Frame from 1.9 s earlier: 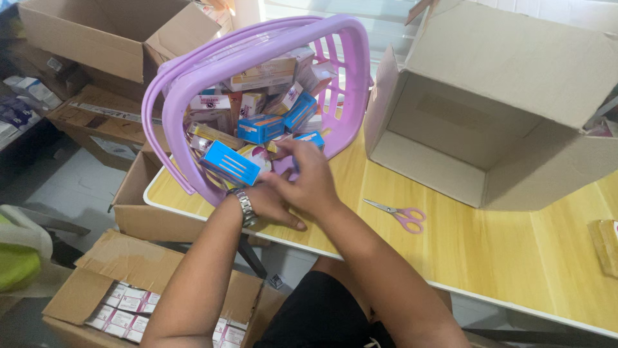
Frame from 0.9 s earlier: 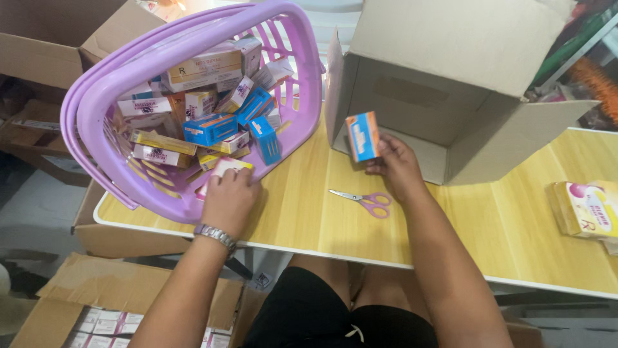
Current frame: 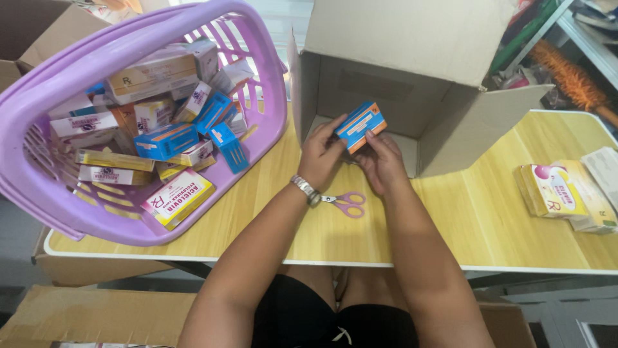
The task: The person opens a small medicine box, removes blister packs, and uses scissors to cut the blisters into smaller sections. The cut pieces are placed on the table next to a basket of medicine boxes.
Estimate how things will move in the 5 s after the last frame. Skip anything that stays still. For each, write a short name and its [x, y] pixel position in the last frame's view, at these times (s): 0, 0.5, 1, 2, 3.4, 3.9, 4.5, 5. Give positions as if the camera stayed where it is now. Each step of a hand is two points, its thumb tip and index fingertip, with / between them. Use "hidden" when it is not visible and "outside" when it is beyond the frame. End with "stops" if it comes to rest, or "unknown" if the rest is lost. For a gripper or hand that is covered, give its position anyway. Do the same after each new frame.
blue and orange medicine box: [361, 127] [355, 130] [353, 129] [353, 136] [359, 140] [359, 141] [360, 144] [362, 147]
left hand: [343, 144]/[342, 118] [328, 132]/[327, 122] [327, 132]/[324, 117] [327, 134]/[331, 119] [334, 148]/[334, 129] [340, 150]/[336, 133] [338, 151]/[339, 136] [331, 145]/[335, 136]
right hand: [368, 132]/[362, 123] [357, 142]/[376, 109] [355, 146]/[376, 109] [354, 153]/[373, 119] [362, 158]/[376, 121] [360, 161]/[377, 123] [366, 165]/[366, 129] [371, 162]/[366, 130]

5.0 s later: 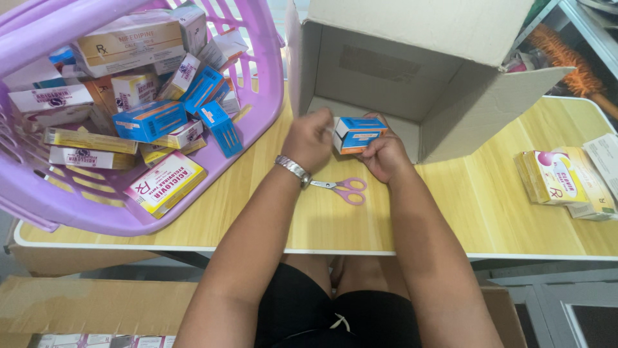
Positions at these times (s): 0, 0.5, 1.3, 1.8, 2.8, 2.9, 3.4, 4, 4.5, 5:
blue and orange medicine box: [359, 134] [366, 123] [352, 121] [360, 118] [358, 106] [358, 109] [369, 103] [376, 103] [423, 94] [384, 106]
left hand: [328, 132]/[332, 122] [340, 128]/[337, 122] [352, 143]/[352, 127] [338, 144]/[351, 116] [331, 132]/[342, 104] [329, 132]/[340, 101] [339, 128]/[330, 102] [355, 158]/[347, 101] [349, 167]/[349, 118] [340, 152]/[343, 132]
right hand: [367, 150]/[362, 117] [389, 134]/[368, 118] [356, 131]/[362, 106] [356, 136]/[363, 102] [365, 140]/[375, 98] [363, 141]/[370, 101] [366, 139]/[377, 101] [362, 136]/[369, 108] [406, 107]/[407, 99] [400, 105]/[398, 103]

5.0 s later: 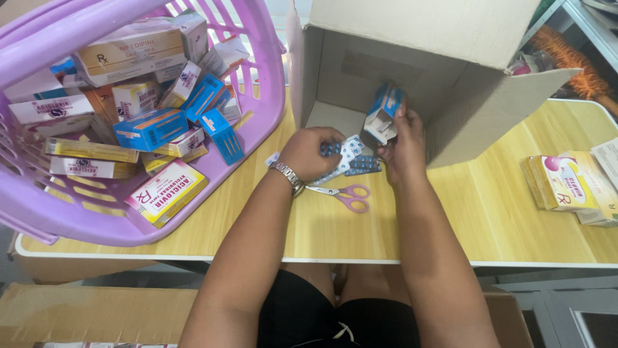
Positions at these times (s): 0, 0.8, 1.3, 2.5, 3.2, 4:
blue and orange medicine box: [384, 112] [374, 121] stops
pink-handled scissors: [342, 193] [342, 193] [342, 193] [346, 197] [348, 199] [347, 168]
white blister pack of blue pills: [331, 149] [326, 129] [330, 130] [337, 122] [331, 114] [324, 97]
left hand: [341, 159]/[344, 139] [324, 120]/[326, 103] [327, 134]/[324, 100] [322, 135]/[328, 135] [322, 135]/[326, 126] [319, 116]/[315, 106]
right hand: [400, 111]/[399, 109] [399, 129]/[402, 111] [360, 147]/[351, 135] [360, 209]/[370, 199] [369, 208]/[370, 194] [348, 188]/[345, 184]

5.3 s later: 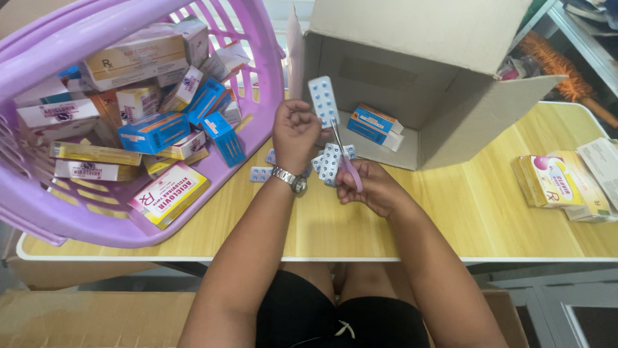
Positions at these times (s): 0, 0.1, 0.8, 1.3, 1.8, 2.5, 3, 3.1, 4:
pink-handled scissors: [346, 160] [345, 162] [351, 158] [351, 158] [349, 158] [348, 156] [355, 154] stops
white blister pack of blue pills: [323, 102] [317, 97] [344, 112] [344, 112] [344, 111] [341, 111] [350, 118] stops
left hand: [318, 119]/[305, 105] [315, 116]/[301, 103] [336, 130]/[322, 112] [337, 130]/[323, 110] [336, 129]/[324, 109] [336, 128]/[332, 99] [342, 134]/[339, 104] [345, 138]/[344, 107] [347, 136]/[346, 106]
right hand: [344, 176]/[341, 180] [345, 177]/[342, 182] [348, 172]/[343, 179] [347, 173]/[344, 181] [342, 173]/[346, 183] [343, 173]/[348, 181] [350, 164]/[349, 177] [356, 161]/[351, 173] [348, 164]/[352, 175]

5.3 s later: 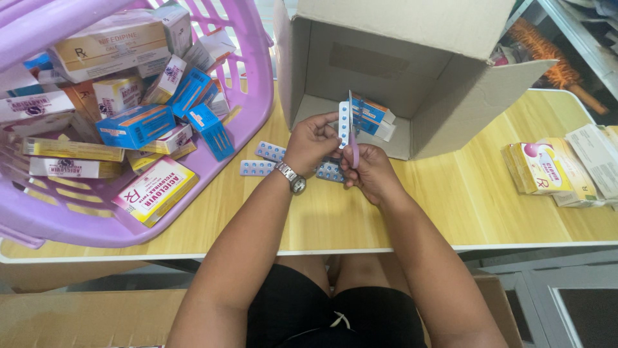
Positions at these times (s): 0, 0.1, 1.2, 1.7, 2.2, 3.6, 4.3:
pink-handled scissors: [352, 137] [363, 132] [414, 125] [416, 126] [392, 127] [341, 142] [342, 140]
white blister pack of blue pills: [344, 124] [333, 114] hidden hidden hidden [323, 117] [323, 115]
narrow blister strip: hidden [356, 119] [357, 121] [358, 121] [348, 135] stops
white blister pack of blue pills: [330, 173] [330, 173] [330, 173] [347, 173] [309, 186] stops
blister pack of blue pills: [271, 152] [271, 152] [271, 152] [271, 152] [257, 147] stops
dark silver blister pack: hidden hidden [356, 159] [360, 162] hidden [315, 157] [315, 157]
left hand: [339, 137]/[342, 113] [331, 134]/[334, 114] [346, 149]/[346, 113] [359, 185]/[366, 160] [330, 152]/[326, 144] [322, 114]/[313, 113] [320, 112]/[310, 111]
right hand: [348, 147]/[346, 160] [358, 140]/[353, 152] [387, 131]/[407, 125] [393, 130]/[413, 127] [375, 136]/[394, 126] [335, 150]/[334, 167] [337, 147]/[336, 165]

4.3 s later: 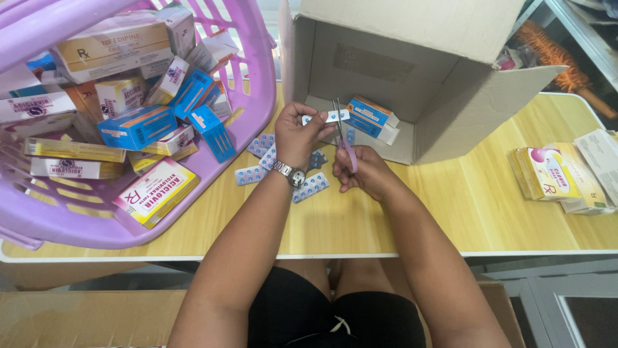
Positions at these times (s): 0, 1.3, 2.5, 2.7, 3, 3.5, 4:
left hand: [323, 114]/[314, 112] [307, 109]/[300, 106] [319, 113]/[311, 112] [318, 112]/[309, 111] [320, 113]/[311, 113] [326, 116]/[317, 115] [324, 113]/[323, 112]

